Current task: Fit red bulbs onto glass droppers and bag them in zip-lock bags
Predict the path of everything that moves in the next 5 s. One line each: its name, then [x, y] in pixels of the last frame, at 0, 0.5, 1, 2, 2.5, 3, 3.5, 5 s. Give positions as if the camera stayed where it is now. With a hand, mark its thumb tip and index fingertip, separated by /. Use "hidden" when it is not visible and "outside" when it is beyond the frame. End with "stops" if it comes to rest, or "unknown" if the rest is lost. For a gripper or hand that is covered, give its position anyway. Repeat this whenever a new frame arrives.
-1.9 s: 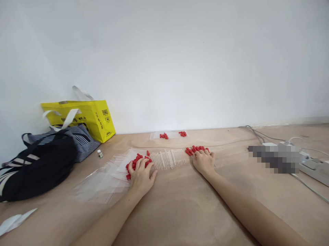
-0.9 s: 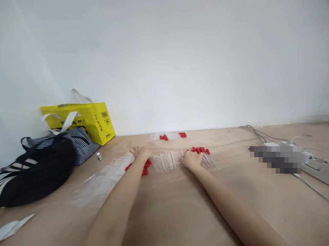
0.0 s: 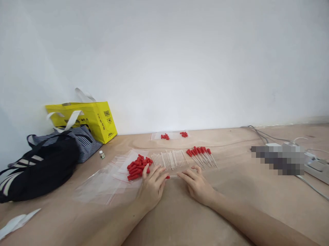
left hand: [165, 178]/[170, 177] [166, 178]/[169, 181] [168, 182]/[171, 185] [170, 180]/[170, 179] [170, 180]/[171, 184] [161, 176]/[161, 164] [155, 172]/[153, 162] [167, 179]/[171, 180]
right hand: [191, 180]/[177, 175] [188, 183]/[175, 178] [187, 182]/[177, 182] [180, 180]/[175, 180] [179, 182]/[177, 185] [199, 155]/[196, 155] [197, 155]/[196, 157] [184, 180]/[181, 182]

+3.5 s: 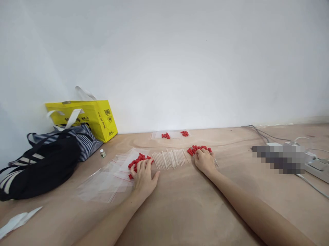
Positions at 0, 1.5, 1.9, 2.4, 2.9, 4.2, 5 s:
red rubber bulb: hidden [169, 176] [168, 175] [168, 179] [170, 183] [204, 148] hidden
glass dropper tube: hidden [178, 176] [177, 175] [175, 179] [176, 182] hidden hidden
left hand: [156, 171]/[153, 161] [168, 177]/[171, 178] [167, 176]/[170, 178] [168, 179]/[170, 181] [171, 182]/[174, 186] [159, 173]/[159, 161] [152, 169]/[148, 168]
right hand: [197, 154]/[197, 156] [185, 179]/[182, 181] [184, 178]/[180, 181] [188, 181]/[179, 183] [186, 183]/[179, 182] [206, 152]/[204, 153] [188, 155]/[189, 157]

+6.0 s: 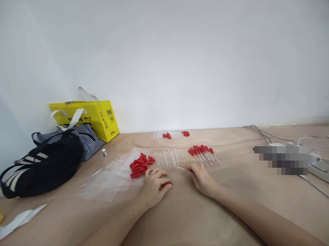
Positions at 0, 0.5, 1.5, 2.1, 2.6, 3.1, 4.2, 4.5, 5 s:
glass dropper tube: [182, 169] [177, 178] [177, 182] [176, 179] [175, 179] hidden hidden hidden hidden
red rubber bulb: hidden hidden hidden hidden hidden hidden hidden [154, 164] [169, 187]
glass dropper tube: hidden hidden hidden hidden hidden hidden hidden [183, 154] [185, 174]
left hand: [171, 185]/[173, 183] [169, 179]/[170, 179] [172, 184]/[174, 188] [173, 181]/[173, 182] [172, 180]/[172, 178] [151, 169]/[149, 163] [146, 163]/[146, 165] [156, 166]/[155, 167] [172, 190]/[173, 192]
right hand: [191, 172]/[185, 171] [188, 182]/[177, 177] [187, 182]/[179, 183] [184, 180]/[175, 178] [184, 181]/[176, 180] [198, 153]/[196, 154] [183, 154]/[185, 157] [186, 157]/[186, 158] [192, 176]/[185, 176]

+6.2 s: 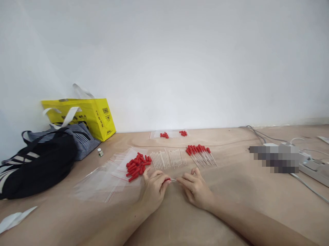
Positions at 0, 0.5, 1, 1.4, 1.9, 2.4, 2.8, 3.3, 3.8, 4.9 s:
red rubber bulb: [168, 180] [170, 185] [167, 182] [188, 152] hidden hidden hidden hidden hidden hidden
glass dropper tube: [174, 180] [175, 184] [175, 181] [194, 159] hidden hidden hidden hidden hidden hidden
red rubber bulb: hidden hidden hidden hidden hidden hidden hidden [161, 170] [167, 174] [168, 183]
glass dropper tube: hidden hidden hidden hidden hidden hidden hidden [182, 170] [177, 174] [175, 182]
left hand: [169, 180]/[171, 183] [171, 185]/[174, 190] [170, 182]/[171, 184] [159, 175]/[157, 161] [146, 171]/[144, 165] [147, 166]/[147, 161] [147, 165]/[149, 165] [162, 174]/[166, 166] [169, 177]/[167, 176] [171, 184]/[172, 187]
right hand: [185, 183]/[178, 185] [187, 187]/[178, 187] [181, 182]/[175, 180] [195, 158]/[194, 159] [201, 153]/[201, 154] [185, 155]/[187, 157] [185, 154]/[187, 156] [192, 175]/[182, 171] [185, 179]/[176, 175] [184, 185]/[175, 183]

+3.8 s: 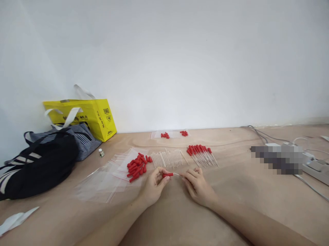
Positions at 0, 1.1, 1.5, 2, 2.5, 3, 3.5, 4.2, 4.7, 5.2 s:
red rubber bulb: [168, 175] [170, 184] [167, 178] [186, 151] [182, 152] stops
glass dropper tube: [178, 174] [176, 182] [175, 178] hidden hidden hidden [188, 160] stops
red rubber bulb: hidden hidden hidden hidden hidden [157, 162] [164, 182] [164, 178] [167, 183] [167, 183]
glass dropper tube: hidden hidden hidden hidden hidden [184, 152] [179, 174] [174, 179] [174, 183] [174, 183]
left hand: [170, 178]/[168, 176] [172, 184]/[173, 188] [168, 179]/[169, 178] [148, 169]/[145, 166] [150, 161]/[149, 160] [155, 164]/[158, 162] [167, 185]/[168, 183] [166, 178]/[168, 180] [169, 184]/[170, 187] [170, 184]/[171, 186]
right hand: [185, 179]/[177, 175] [185, 186]/[175, 184] [185, 179]/[176, 178] [190, 156]/[190, 158] [185, 155]/[187, 156] [189, 155]/[190, 156] [190, 178]/[182, 176] [182, 183]/[175, 184] [186, 185]/[178, 188] [181, 183]/[176, 186]

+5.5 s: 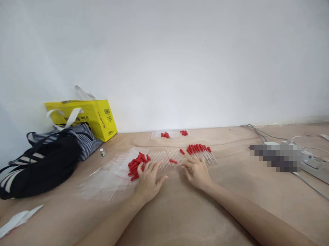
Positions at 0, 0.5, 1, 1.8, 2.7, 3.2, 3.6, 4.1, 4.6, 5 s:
red rubber bulb: [173, 161] [187, 152] hidden hidden hidden hidden hidden hidden hidden hidden
red rubber bulb: [148, 157] [148, 157] [154, 165] [167, 180] [164, 177] [167, 182] [166, 180] [167, 183] [167, 181] [186, 152]
glass dropper tube: hidden hidden hidden [183, 161] [174, 178] [175, 181] [173, 180] [174, 183] [175, 181] hidden
left hand: [165, 175]/[164, 165] [147, 163]/[144, 162] [150, 154]/[146, 155] [164, 181]/[166, 182] [166, 177]/[167, 180] [168, 182]/[170, 186] [166, 179]/[168, 183] [169, 183]/[170, 187] [170, 181]/[170, 182] [157, 173]/[159, 167]
right hand: [185, 166]/[183, 169] [190, 154]/[193, 159] [183, 154]/[185, 156] [190, 164]/[187, 167] [182, 182]/[175, 182] [189, 180]/[180, 182] [185, 184]/[179, 187] [188, 187]/[178, 186] [181, 182]/[177, 182] [191, 156]/[191, 156]

